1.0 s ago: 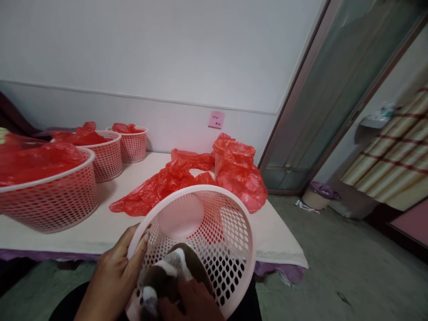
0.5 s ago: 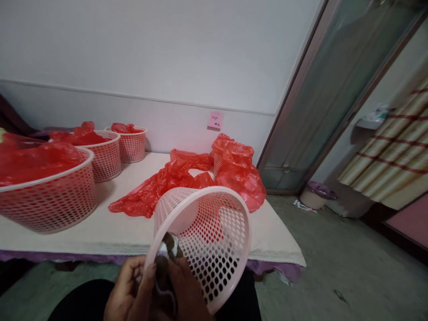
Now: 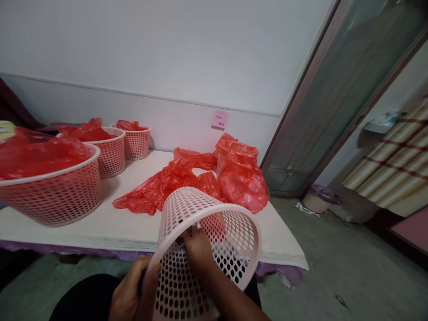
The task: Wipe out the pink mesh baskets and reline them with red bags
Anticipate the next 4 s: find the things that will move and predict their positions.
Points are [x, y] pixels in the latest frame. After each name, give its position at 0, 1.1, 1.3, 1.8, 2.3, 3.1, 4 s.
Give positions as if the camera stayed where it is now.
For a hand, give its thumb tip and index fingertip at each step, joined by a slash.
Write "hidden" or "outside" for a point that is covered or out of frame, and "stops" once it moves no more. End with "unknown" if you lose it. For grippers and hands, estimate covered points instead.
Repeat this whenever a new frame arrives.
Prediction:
pink mesh basket: [199, 250] [196, 239] [195, 242] [198, 248] [196, 240] [196, 240] [191, 238]
brown and white striped cloth: [182, 239] [164, 268] [158, 265] [189, 235] [177, 268] [171, 250] hidden
left hand: [158, 265]/[161, 263] [151, 239]/[147, 235] [144, 251]/[144, 242] [157, 254]/[164, 237] [152, 228]/[158, 214] [149, 257]/[158, 239] [149, 231]/[153, 218]
right hand: [186, 242]/[180, 233] [165, 287]/[160, 281] [161, 281]/[156, 277] [192, 240]/[190, 235] [175, 299]/[174, 288] [171, 268]/[169, 263] unknown

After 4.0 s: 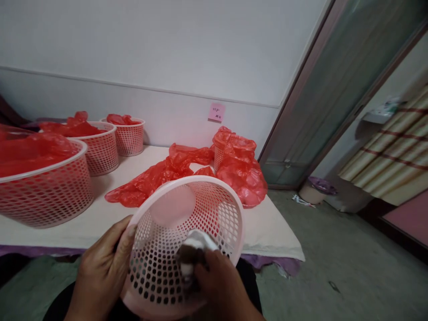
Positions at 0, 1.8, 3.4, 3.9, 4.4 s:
pink mesh basket: [183, 239] [175, 246] [185, 239] [179, 238] [172, 235]
brown and white striped cloth: hidden [160, 275] [172, 243] [167, 222] [167, 266]
left hand: [136, 233]/[142, 219] [128, 237]/[133, 222] [159, 257]/[163, 237] [142, 240]/[147, 223] [132, 229]/[138, 215]

